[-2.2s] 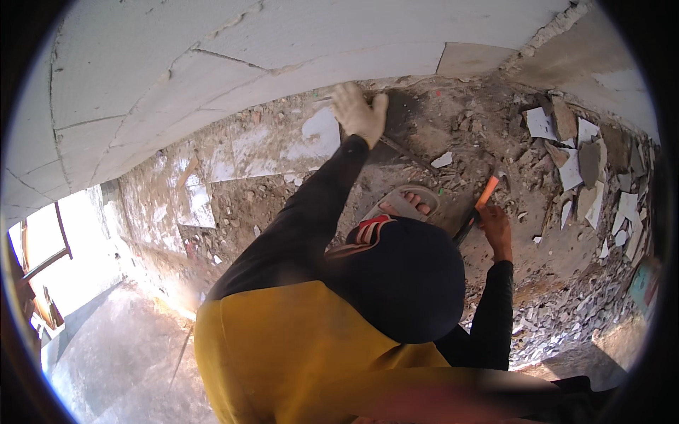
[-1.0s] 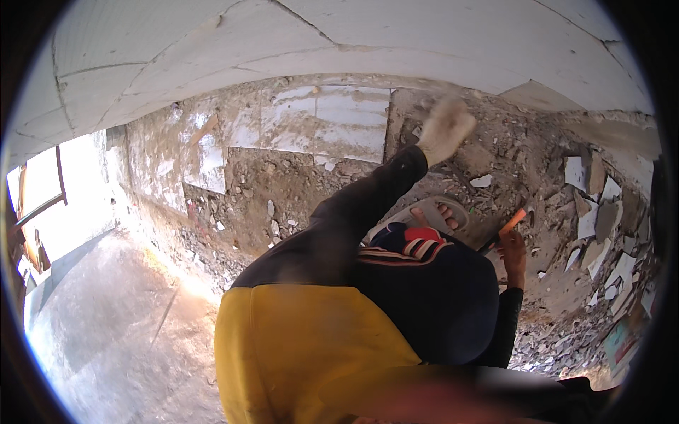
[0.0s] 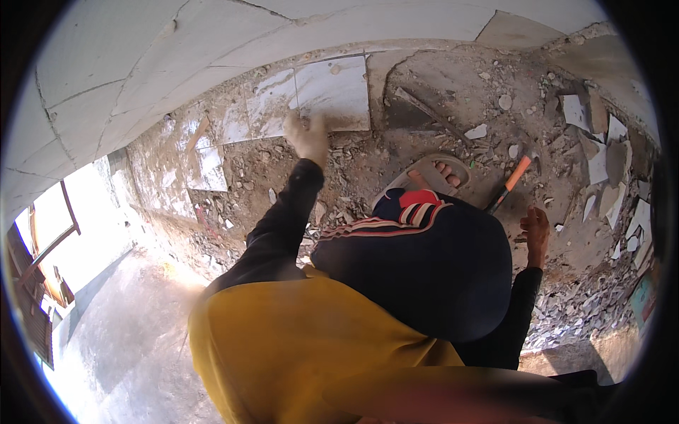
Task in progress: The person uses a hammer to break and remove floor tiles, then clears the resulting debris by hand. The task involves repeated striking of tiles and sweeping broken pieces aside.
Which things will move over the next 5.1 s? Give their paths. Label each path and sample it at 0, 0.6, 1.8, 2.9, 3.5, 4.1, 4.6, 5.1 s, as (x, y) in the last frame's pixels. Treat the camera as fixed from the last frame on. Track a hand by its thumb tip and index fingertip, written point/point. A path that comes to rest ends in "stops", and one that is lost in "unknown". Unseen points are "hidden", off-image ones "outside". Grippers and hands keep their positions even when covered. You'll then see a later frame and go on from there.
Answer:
claw hammer with orange and black handle: (511, 182) (511, 182) (519, 177) (575, 212) (560, 229) stops
left hand: (316, 117)/(294, 113) (362, 161)/(353, 152) (457, 194)/(478, 182) (456, 186)/(473, 175) (445, 139)/(457, 120) (445, 137)/(455, 120) (442, 130)/(454, 115) (459, 133)/(461, 125)
right hand: (531, 205)/(530, 206) (529, 196)/(527, 196) (509, 178)/(506, 184) (568, 228)/(574, 225) (555, 250)/(564, 254) (562, 241)/(571, 243) stops

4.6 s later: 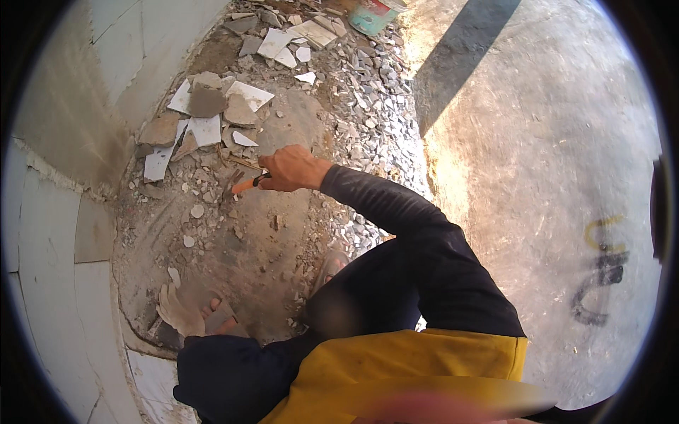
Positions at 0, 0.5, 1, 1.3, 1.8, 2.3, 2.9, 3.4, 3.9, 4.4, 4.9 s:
claw hammer with orange and black handle: (255, 181) (253, 183) (252, 184) (253, 183) (252, 182) (249, 182) (162, 275) (234, 177) (209, 195) (215, 193) (206, 194)
steel chisel: hidden hidden hidden (181, 300) (174, 301) (154, 379) (172, 392) (174, 388) (171, 383) stops
small pointed white tile shard: (174, 276) (174, 276) (174, 276) (174, 276) (174, 276) (174, 276) (179, 277) (244, 198) stops
left hand: (185, 297)/(170, 286) (180, 289)/(175, 284) (187, 297)/(171, 285) (188, 296)/(173, 286) (181, 296)/(171, 290) (157, 369)/(141, 369) (183, 381)/(156, 390) (188, 376)/(159, 383) (184, 370)/(154, 385) stops
right hand: (263, 188)/(272, 170) (259, 190)/(268, 173) (260, 194)/(269, 176) (259, 193)/(267, 173) (256, 192)/(262, 171) (259, 187)/(259, 169) (178, 269)/(160, 269) (247, 166)/(235, 164) (214, 183)/(211, 182) (222, 182)/(217, 176) (204, 183)/(198, 169)

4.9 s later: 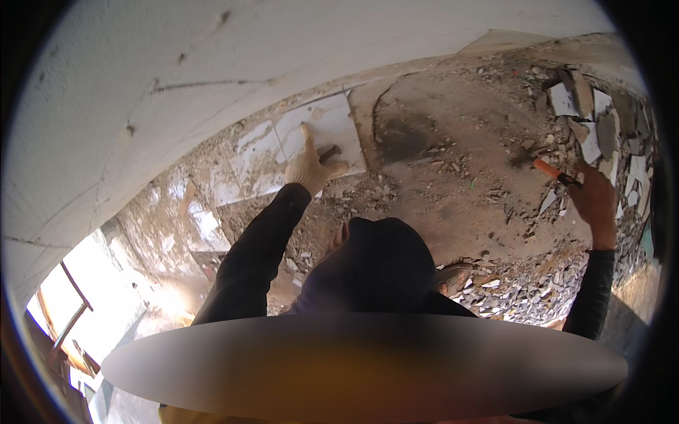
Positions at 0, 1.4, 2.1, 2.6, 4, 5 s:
claw hammer with orange and black handle: (558, 175) (557, 186) (555, 191) (520, 200) (480, 218) (583, 301)
steel chisel: (324, 157) (410, 181) (421, 154) (430, 139) (422, 116) (423, 117)
left hand: (343, 164)/(299, 125) (428, 204)/(430, 196) (455, 168)/(464, 158) (462, 157)/(472, 150) (461, 129)/(460, 111) (463, 132)/(459, 115)
right hand: (573, 181)/(580, 168) (568, 195)/(575, 185) (561, 206)/(569, 208) (510, 208)/(507, 208) (501, 214)/(481, 219) (590, 279)/(573, 277)

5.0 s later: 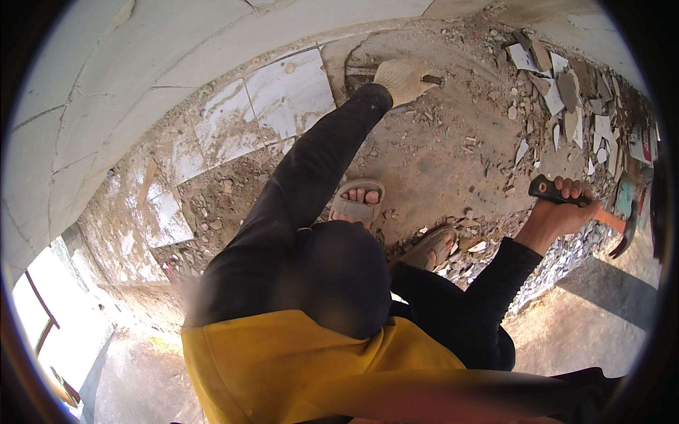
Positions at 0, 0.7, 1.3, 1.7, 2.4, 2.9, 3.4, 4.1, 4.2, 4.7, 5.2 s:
claw hammer with orange and black handle: (589, 210) (549, 191) (554, 192) (578, 193) (528, 164) (496, 152) (519, 165) (585, 228) (557, 217) (580, 246) (568, 216)
steel chisel: (393, 75) (392, 75) (392, 75) (392, 76) (393, 92) (424, 85) (402, 64) (401, 66) (400, 66) stops
left hand: (432, 85)/(427, 73) (433, 85)/(425, 77) (432, 86)/(424, 79) (430, 87)/(426, 80) (421, 110)/(418, 103) (450, 93)/(456, 83) (426, 74)/(432, 66) (425, 84)/(430, 74) stops
right hand: (588, 188)/(571, 189) (562, 182)/(545, 176) (551, 175)/(533, 172) (571, 191)/(559, 186) (524, 157)/(513, 164) (492, 150)/(480, 159) (523, 167)/(503, 168) (579, 208)/(555, 205) (554, 191)/(528, 188) (581, 221)/(562, 217) (561, 203)/(547, 211)

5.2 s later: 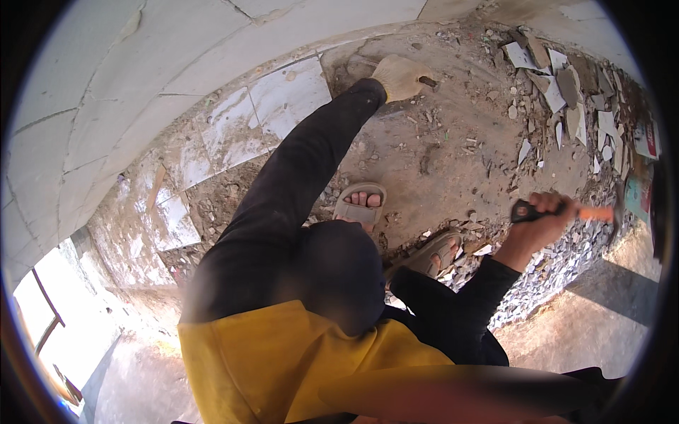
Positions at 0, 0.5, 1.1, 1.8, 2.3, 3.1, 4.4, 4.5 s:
claw hammer with orange and black handle: (571, 212) (524, 168) (531, 179) (563, 214) (503, 155) (488, 156) (391, 167) (385, 172)
steel chisel: (394, 70) (394, 70) (392, 73) (393, 77) (382, 80) (396, 95) (288, 110) (287, 109)
left hand: (419, 85)/(430, 78) (420, 86)/(428, 80) (422, 91)/(426, 82) (413, 88)/(423, 83) (398, 89)/(406, 87) (424, 105)/(435, 100) (308, 114)/(296, 98) (300, 114)/(294, 103)
right hand: (564, 200)/(549, 209) (513, 170)/(503, 188) (523, 182)/(510, 191) (560, 200)/(546, 204) (495, 152)/(486, 163) (480, 149)/(473, 160) (388, 184)/(399, 180) (382, 187)/(393, 177)

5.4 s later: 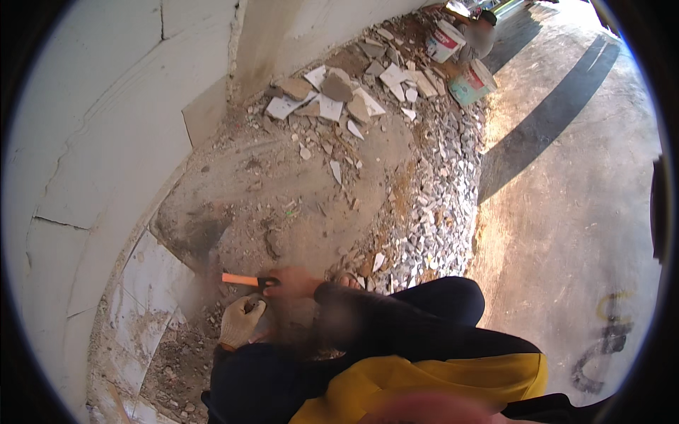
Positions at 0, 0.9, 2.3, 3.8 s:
claw hammer with orange and black handle: (257, 282) (365, 178) (345, 209) (350, 202)
left hand: (262, 303)/(255, 306) (261, 308)/(260, 317) (259, 311)/(262, 318) (261, 306)/(259, 323)
right hand: (267, 294)/(272, 280) (382, 192)/(383, 182) (349, 189)/(350, 178) (367, 165)/(363, 165)

